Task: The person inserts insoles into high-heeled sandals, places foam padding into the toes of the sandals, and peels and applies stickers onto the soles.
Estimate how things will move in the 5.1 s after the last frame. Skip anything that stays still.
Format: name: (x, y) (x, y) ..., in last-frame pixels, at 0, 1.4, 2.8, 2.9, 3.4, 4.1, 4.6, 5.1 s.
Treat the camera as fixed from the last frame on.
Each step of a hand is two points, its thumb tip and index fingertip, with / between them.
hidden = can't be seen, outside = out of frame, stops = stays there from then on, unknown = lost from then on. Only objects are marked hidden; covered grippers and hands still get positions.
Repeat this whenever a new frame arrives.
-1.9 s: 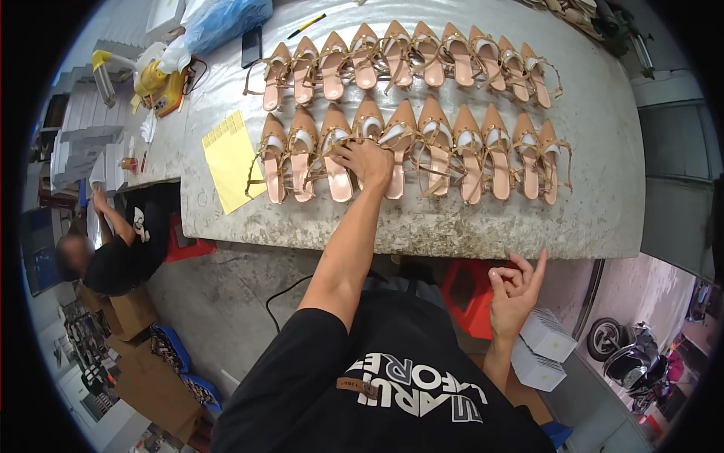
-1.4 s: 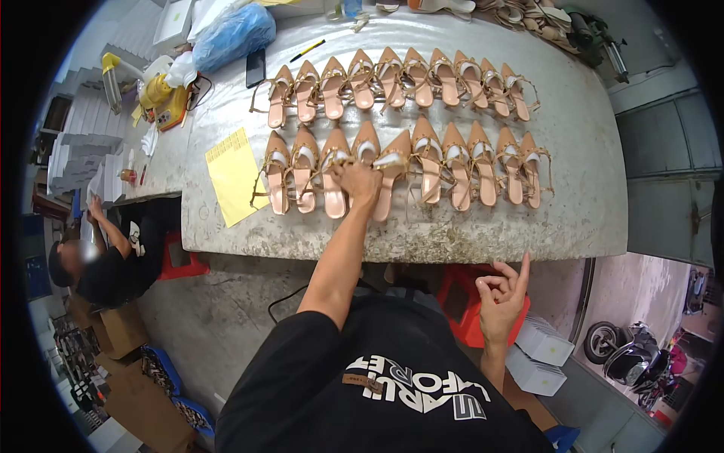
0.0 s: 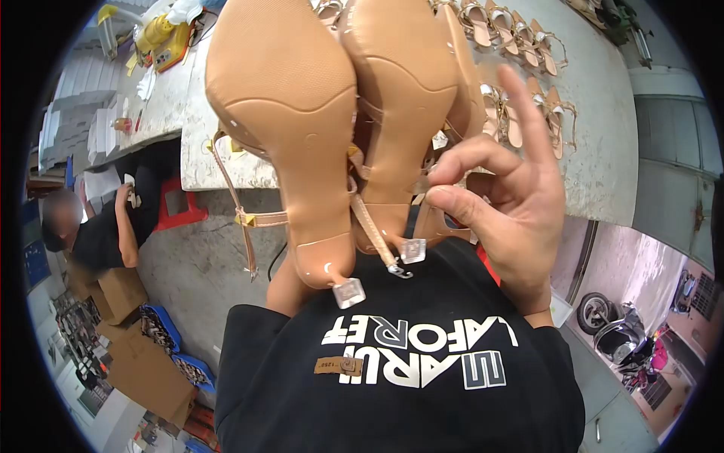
bunch of three tan studded sandals: (356, 125) (385, 119) (384, 89) (383, 90) (388, 80) (392, 87) stops
tan studded high-heeled sandal: (317, 90) (317, 90) (317, 90) (317, 90) (317, 90) (317, 90) (317, 90) (324, 105)
left hand: (377, 178)/(378, 151) (421, 169)/(415, 119) (352, 113)/(351, 112) (349, 106)/(345, 103) (328, 123)/(322, 112) (418, 83)/(418, 82) (402, 84)/(394, 70) (288, 142)/(311, 124)
right hand: (443, 187)/(518, 75) (435, 124)/(460, 100) (428, 111)/(430, 107) (428, 109)/(430, 105) (450, 87)/(451, 77) (437, 77)/(435, 71) (474, 107)/(481, 84) (458, 129)/(484, 90)

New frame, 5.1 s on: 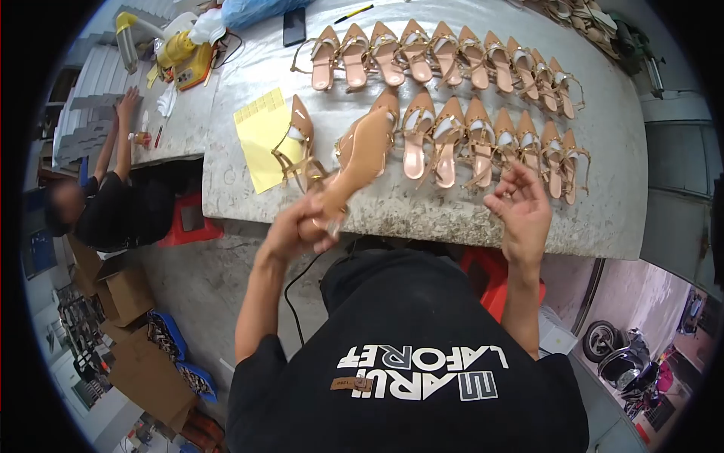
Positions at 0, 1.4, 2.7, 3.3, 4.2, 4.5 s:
tan studded high-heeled sandal: (356, 165) (345, 126) stops
yellow sticker sheet: (266, 139) (266, 139) (307, 294) (365, 308) (366, 318) (371, 302)
left hand: (323, 204)/(342, 182) (360, 161)/(349, 139) (300, 288)/(315, 269) (360, 302)/(381, 285) (368, 301)/(399, 281) (373, 272)/(396, 275)
right hand: (484, 203)/(511, 162) (373, 183)/(377, 159) (327, 266)/(314, 240) (393, 288)/(377, 276) (401, 294)/(385, 281) (430, 329)/(424, 336)

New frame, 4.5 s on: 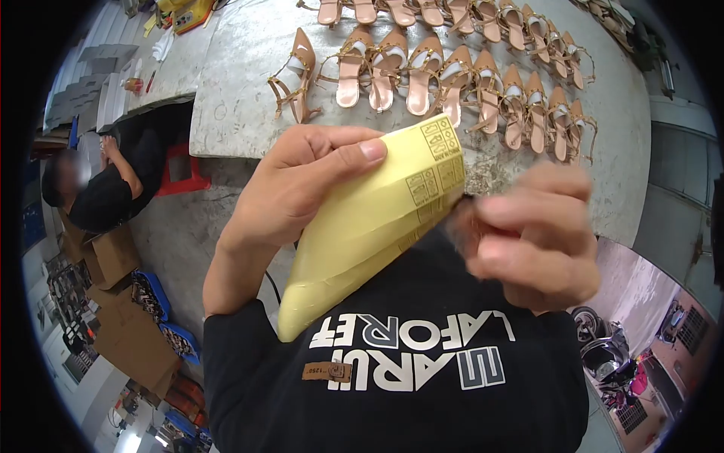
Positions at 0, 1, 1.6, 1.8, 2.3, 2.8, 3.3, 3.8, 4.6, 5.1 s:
yellow sticker sheet: (368, 221) (376, 236) (297, 181) (291, 179) (277, 172) (284, 170) (275, 172) (270, 171) (280, 178) (273, 97)
left hand: (383, 147)/(408, 165) (406, 171)/(412, 143) (304, 113)/(331, 72) (294, 112)/(320, 85) (266, 110)/(299, 94) (266, 100)/(291, 96) (266, 99)/(288, 98) (261, 96)/(289, 92) (268, 98)/(291, 98) (234, 46)/(236, 46)
right hand: (452, 231)/(458, 217) (433, 192)/(473, 143) (356, 138)/(360, 37) (343, 128)/(311, 62) (303, 137)/outside (314, 144)/(307, 52) (297, 132)/(282, 90) (282, 126)/(276, 77) (311, 153)/(287, 112) (357, 99)/(477, 13)

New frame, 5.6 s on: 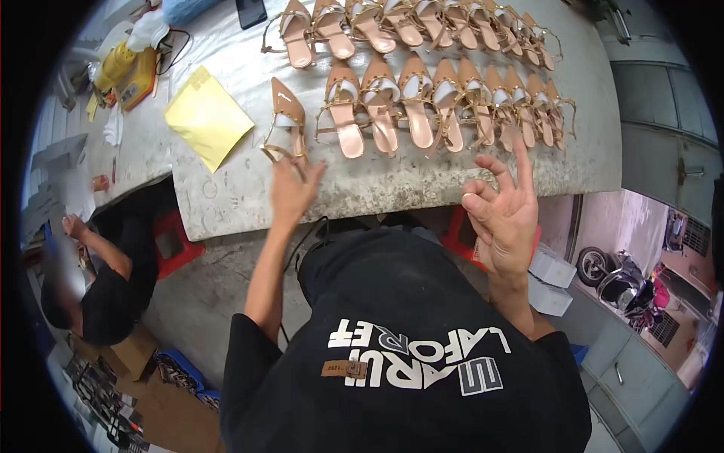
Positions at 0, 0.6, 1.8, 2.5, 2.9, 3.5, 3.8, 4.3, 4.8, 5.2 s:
tan studded high-heeled sandal: (287, 125) (365, 196) (316, 104) (311, 104) (311, 104) hidden hidden hidden hidden hidden
bunch of three tan studded sandals: (370, 23) (370, 23) (370, 23) (380, 25) outside (369, 104) (373, 137) (385, 158) (398, 158) (398, 165)
left hand: (305, 159)/(288, 159) (291, 303)/(367, 205) (362, 125)/(347, 98) (404, 12)/(380, 15) outside (375, 167)/(377, 126) (343, 164)/(347, 118) (393, 193)/(387, 139) (427, 185)/(418, 121) (440, 199)/(426, 123)
right hand: (467, 200)/(513, 139) (434, 253)/(524, 111) (511, 119)/(542, 100) (526, 85)/(545, 78) (547, 92)/(567, 83) (545, 174)/(607, 76) (583, 147)/(647, 108) (479, 228)/(480, 217) (575, 211)/(656, 85) (455, 240)/(461, 92)

